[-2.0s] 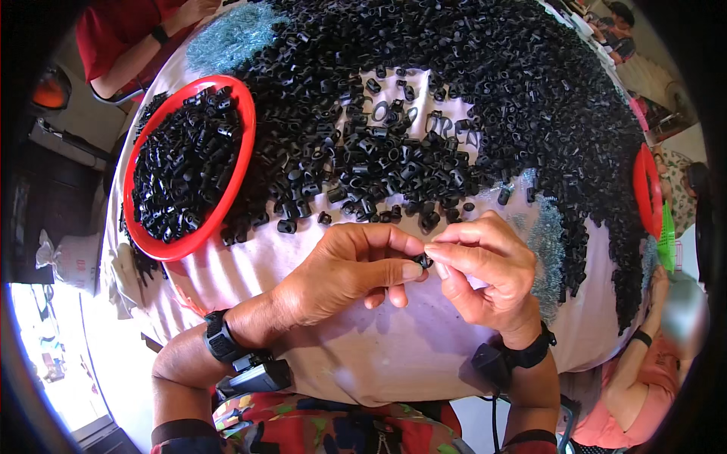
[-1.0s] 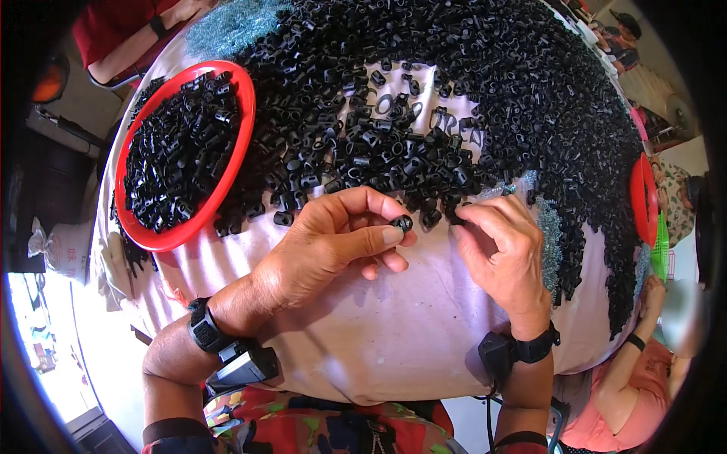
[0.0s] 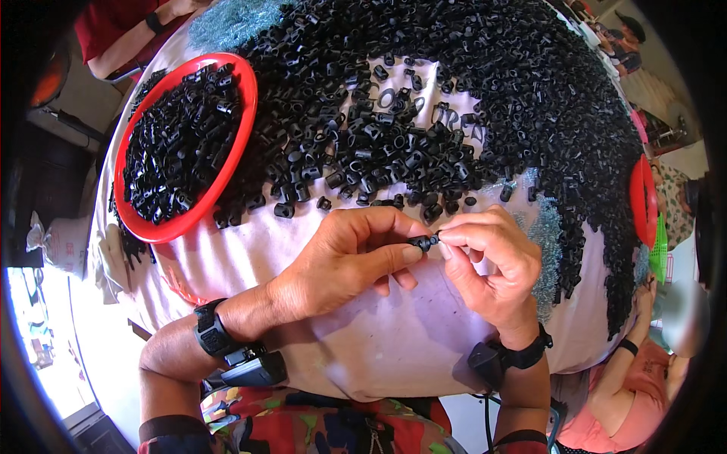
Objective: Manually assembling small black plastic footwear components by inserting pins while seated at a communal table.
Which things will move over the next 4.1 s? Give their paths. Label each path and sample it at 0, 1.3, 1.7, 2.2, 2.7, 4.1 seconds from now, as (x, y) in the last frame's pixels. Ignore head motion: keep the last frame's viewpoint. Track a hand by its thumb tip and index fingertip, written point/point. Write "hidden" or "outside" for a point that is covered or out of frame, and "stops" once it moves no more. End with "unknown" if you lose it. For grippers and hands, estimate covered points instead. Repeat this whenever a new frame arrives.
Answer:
small black plastic insert: (434, 239) (427, 245) (424, 252) (425, 248) (423, 254) hidden
left hand: (416, 252)/(425, 238) (412, 256)/(417, 241) (407, 259)/(413, 251) (412, 256)/(419, 243) (406, 263)/(412, 255) (427, 239)/(433, 248)
right hand: (444, 244)/(444, 233) (437, 250)/(437, 240) (435, 255)/(435, 246) (437, 249)/(437, 238) (433, 258)/(435, 250) (419, 264)/(426, 218)

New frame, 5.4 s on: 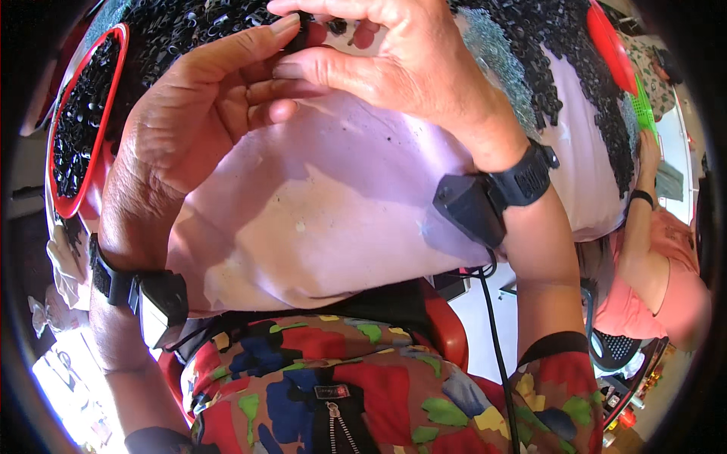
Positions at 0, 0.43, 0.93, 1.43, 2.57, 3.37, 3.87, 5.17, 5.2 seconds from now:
black plastic housing: (298, 32) (315, 20) (279, 28) (113, 63) (270, 77) (305, 91) hidden hidden hidden
left hand: (270, 22)/(316, 34) (267, 20)/(308, 24) (223, 29)/(264, 22) (104, 80)/(114, 67) (257, 88)/(271, 70) (297, 85)/(321, 103) (74, 108)/(95, 95) (278, 86)/(280, 65) (277, 85)/(279, 63)
right hand: (305, 53)/(293, 1) (308, 39)/(295, 12) (298, 50)/outside (356, 54)/(350, 36) (309, 111)/(288, 40) (316, 117)/(283, 57) (370, 37)/(362, 25) (408, 36)/(402, 25) (406, 38)/(401, 27)

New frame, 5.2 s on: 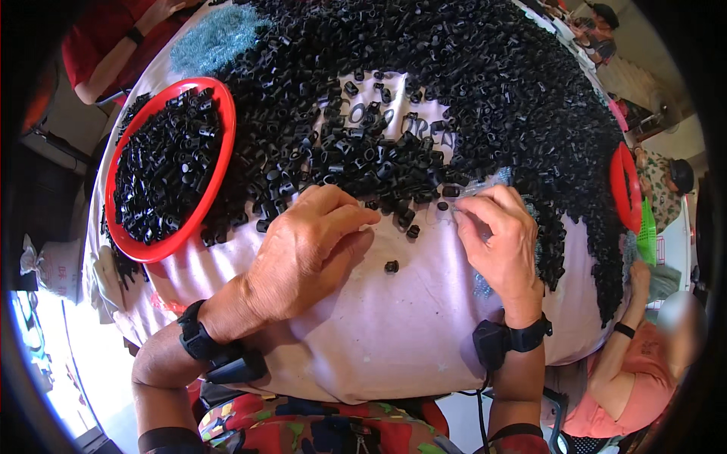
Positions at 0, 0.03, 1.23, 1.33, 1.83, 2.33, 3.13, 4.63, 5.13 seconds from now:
black plastic housing: (391, 267) (391, 267) (391, 267) (391, 267) (401, 226) (410, 242) (405, 251) (388, 253) (390, 256)
small metal spring: (452, 207) (452, 207) (438, 221) (443, 214) (431, 228) (416, 244) hidden hidden hidden
left hand: (367, 246)/(371, 225) (366, 246)/(370, 224) (353, 223)/(371, 200) (377, 226)/(400, 200) (397, 241)/(393, 222) (400, 246)/(403, 236) (387, 242)/(401, 233) (386, 258)/(394, 242) (388, 263)/(393, 249)
right hand: (465, 212)/(465, 202) (464, 214)/(463, 204) (439, 228)/(439, 211) (444, 222)/(445, 206) (436, 236)/(438, 224) (424, 251)/(425, 238) (423, 251)/(417, 235) (409, 255)/(406, 234) (410, 257)/(407, 244)

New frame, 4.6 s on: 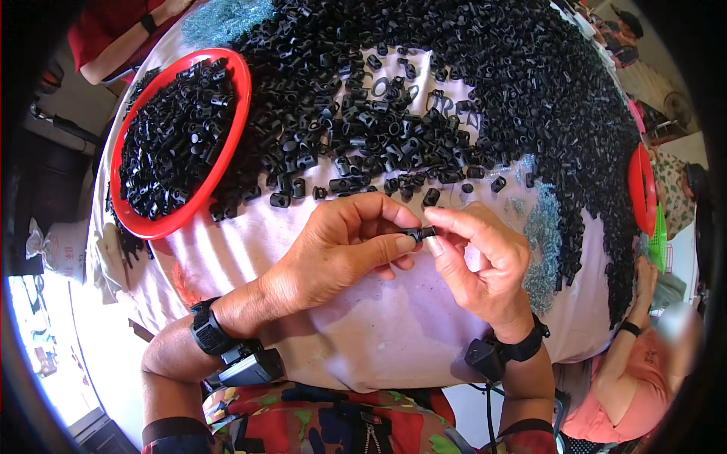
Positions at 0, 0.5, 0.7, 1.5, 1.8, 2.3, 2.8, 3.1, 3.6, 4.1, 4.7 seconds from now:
black plastic housing: (412, 235) (413, 238) (415, 242) (407, 232) (411, 237) (417, 238) (420, 243) (417, 231) (439, 199) (437, 218) hidden
left hand: (408, 240)/(415, 224) (408, 246)/(413, 231) (407, 252)/(411, 240) (406, 240)/(408, 226) (406, 236)/(413, 233) (410, 242)/(417, 240) (413, 244)/(423, 249) (414, 230)/(422, 249) (409, 195)/(430, 205) (423, 209)/(439, 220) (177, 134)/(168, 105)
right hand: (431, 238)/(430, 216) (432, 240)/(431, 227) (432, 242)/(431, 232) (426, 249)/(427, 217) (420, 254)/(423, 216) (407, 263)/(418, 211) (417, 257)/(426, 215) (415, 243)/(421, 215) (443, 220)/(457, 189) (422, 251)/(443, 198) (492, 266)/(493, 256)

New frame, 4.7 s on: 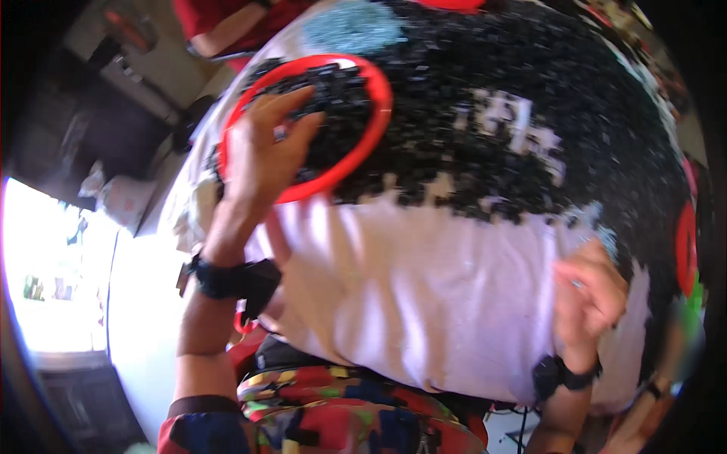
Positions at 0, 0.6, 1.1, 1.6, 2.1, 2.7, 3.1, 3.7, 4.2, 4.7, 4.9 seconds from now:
black plastic housing: hidden hidden hidden hidden hidden hidden (485, 219) (509, 252) (512, 256) (508, 255) (508, 242)
small metal spring: hidden hidden hidden hidden hidden (568, 247) (548, 239) (531, 258) (521, 257) hidden hidden
left hand: (314, 118)/(308, 91) (379, 211)/(384, 180) (417, 227)/(419, 203) (459, 231)/(479, 201) (459, 224)/(479, 198) (451, 216)/(467, 196) (477, 227)/(486, 207) (504, 232)/(510, 238) (503, 243)/(510, 248) (505, 246)/(513, 256) (500, 235)/(509, 242)
right hand: (564, 283)/(566, 273) (588, 352)/(579, 336) (583, 346)/(577, 331) (627, 326)/(627, 313) (594, 234)/(592, 226) (571, 252)/(573, 243) (553, 248)/(551, 235) (534, 263)/(539, 249) (526, 264)/(528, 245) (523, 262)/(519, 243) (548, 245)/(548, 226)

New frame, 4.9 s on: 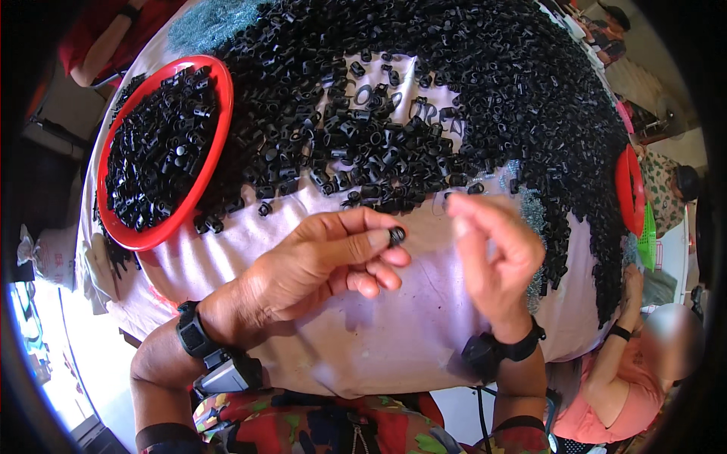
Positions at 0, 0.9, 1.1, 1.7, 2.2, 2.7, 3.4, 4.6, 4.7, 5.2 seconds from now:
black plastic housing: (395, 236) (372, 226) (374, 227) (384, 231) (377, 228) (396, 242) (397, 248) (400, 250) (401, 244) (405, 241)
small black plastic insert: (448, 196) (448, 196) (448, 196) (448, 196) (448, 196) (415, 240) (405, 248) stops
left hand: (381, 232)/(398, 233) (360, 221)/(377, 221) (360, 220)/(380, 219) (371, 226)/(390, 224) (368, 224)/(384, 221) (388, 242)/(401, 233) (392, 254)/(398, 244) (393, 262)/(394, 247) (395, 256)/(395, 245) (401, 249)/(402, 245)
right hand: (450, 227)/(445, 208) (487, 205)/(481, 194) (494, 206)/(491, 196) (490, 198)/(489, 188) (451, 220)/(449, 201) (423, 246)/(423, 228) (420, 251)/(415, 237) (423, 254)/(420, 241) (420, 253)/(418, 239) (409, 262)/(410, 227)

